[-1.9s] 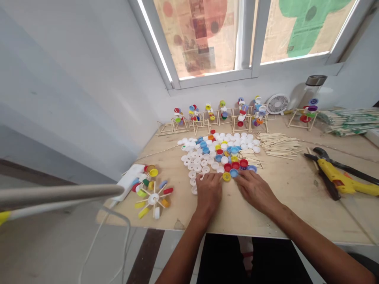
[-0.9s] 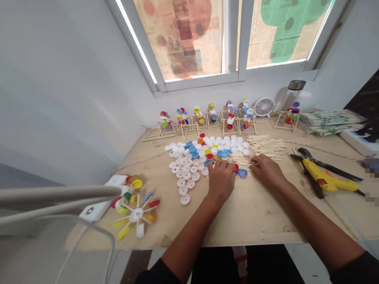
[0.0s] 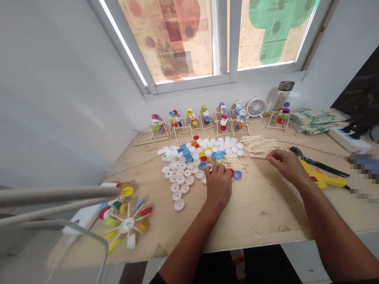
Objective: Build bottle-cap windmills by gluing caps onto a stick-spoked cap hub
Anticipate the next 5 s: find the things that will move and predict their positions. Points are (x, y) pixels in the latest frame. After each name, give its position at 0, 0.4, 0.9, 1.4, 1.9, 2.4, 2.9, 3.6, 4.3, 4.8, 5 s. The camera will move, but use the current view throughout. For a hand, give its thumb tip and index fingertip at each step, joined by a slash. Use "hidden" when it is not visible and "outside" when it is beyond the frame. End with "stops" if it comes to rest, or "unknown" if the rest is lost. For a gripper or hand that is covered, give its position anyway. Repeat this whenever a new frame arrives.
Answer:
long wooden stick: (260, 158) (261, 162) (268, 148) hidden hidden hidden hidden hidden hidden hidden hidden
red bottle cap: (232, 172) (234, 177) (232, 180) (232, 181) (229, 179) (230, 181) (231, 181) hidden hidden hidden hidden
lavender-blue bottle cap: (237, 174) (237, 174) (237, 174) (237, 174) (231, 172) (229, 173) (231, 173) (233, 173) (229, 175) stops
left hand: (229, 177)/(230, 178) (232, 182)/(233, 185) (230, 184)/(232, 188) (230, 184)/(232, 188) (229, 184)/(229, 186) (232, 183)/(227, 180) (232, 183)/(227, 179) (240, 187)/(237, 176) (233, 184)/(232, 179) stops
right hand: (268, 158)/(268, 160) (272, 163)/(272, 166) (275, 147)/(274, 147) (247, 175)/(243, 174) (238, 177)/(233, 177) (226, 164)/(225, 166) (222, 167)/(221, 168) (243, 162)/(242, 163) (248, 167)/(250, 169) (250, 165)/(250, 166) (248, 165)/(247, 167)

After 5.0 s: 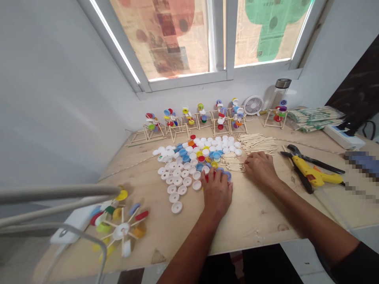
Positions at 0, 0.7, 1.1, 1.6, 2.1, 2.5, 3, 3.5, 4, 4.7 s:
left hand: (230, 184)/(229, 180) (232, 183)/(230, 180) (232, 183)/(229, 180) (230, 184)/(227, 181) (228, 182)/(226, 179) (231, 179)/(228, 169) (224, 179)/(225, 172) (227, 177)/(228, 172) (226, 172)/(224, 169) (228, 172)/(224, 168)

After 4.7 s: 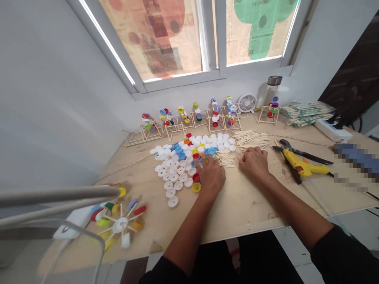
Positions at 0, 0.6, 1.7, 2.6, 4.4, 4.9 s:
left hand: (222, 167)/(219, 164) (223, 169)/(221, 163) (177, 205)/(176, 196) (179, 200)/(180, 192) (153, 149)/(151, 145) (156, 145)/(154, 144)
right hand: (242, 160)/(244, 162) (239, 158)/(241, 160) (226, 175)/(228, 179) (213, 151)/(213, 150) (190, 148)/(188, 147) (188, 145)/(186, 146)

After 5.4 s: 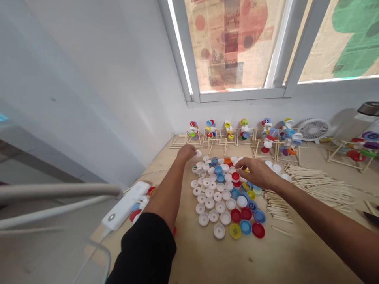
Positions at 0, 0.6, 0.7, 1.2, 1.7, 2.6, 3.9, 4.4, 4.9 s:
white bottle cap with hole: hidden hidden hidden hidden hidden hidden (253, 236) (262, 253) (263, 253)
right hand: (240, 171)/(236, 171) (246, 171)/(242, 172) (246, 172)/(242, 172) (246, 174)/(241, 174) (251, 199)/(245, 199) (276, 276)/(265, 265) (258, 251)/(254, 225) (260, 261)/(255, 240) (262, 262)/(256, 241)

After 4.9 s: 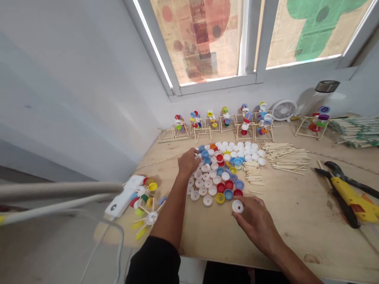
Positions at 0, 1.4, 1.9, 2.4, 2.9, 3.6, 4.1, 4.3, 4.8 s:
white bottle cap with hole: (237, 207) (226, 223) (233, 217) (245, 221) (241, 222) (229, 218) (229, 216) (231, 216) (238, 215)
short wooden stick: (256, 192) (256, 192) (255, 191) (252, 210) (249, 219) (245, 214) (242, 214) (241, 215) (244, 213)
left hand: (197, 160)/(198, 154) (228, 229)/(227, 216) (233, 227)/(233, 208) (241, 227)/(248, 215) (240, 228)/(243, 214) (231, 222)/(230, 211) (228, 223)/(229, 211) (230, 222)/(231, 213) (237, 221)/(239, 212)
right hand: (237, 212)/(233, 200) (254, 216)/(248, 204) (260, 190)/(260, 194) (259, 213)/(260, 217) (255, 222)/(256, 226) (252, 217)/(253, 221) (248, 215)/(250, 220) (247, 215)/(247, 220) (249, 215)/(247, 217)

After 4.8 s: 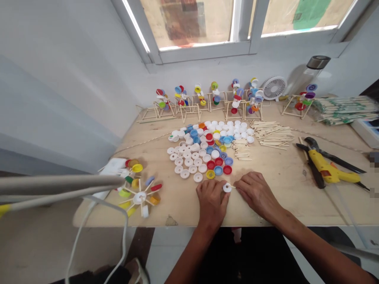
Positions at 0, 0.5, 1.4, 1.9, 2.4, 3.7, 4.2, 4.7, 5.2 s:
yellow hot glue gun: (324, 166) (324, 166) (324, 168) (325, 167) hidden (299, 199) (302, 201) (287, 209) (273, 217)
short wooden stick: (233, 185) (233, 184) (244, 180) (244, 180) (244, 180) hidden (238, 185) (234, 188) (235, 187)
left hand: (226, 193)/(228, 185) (226, 192)/(229, 184) (225, 192)/(228, 183) (226, 192)/(228, 184) (226, 192)/(228, 183) (245, 182)/(244, 185) (241, 189)/(246, 183) (237, 193)/(235, 189) (237, 194)/(233, 191)
right hand: (238, 187)/(235, 189) (238, 187)/(234, 188) (334, 172)/(330, 165) (332, 175)/(322, 161) unknown

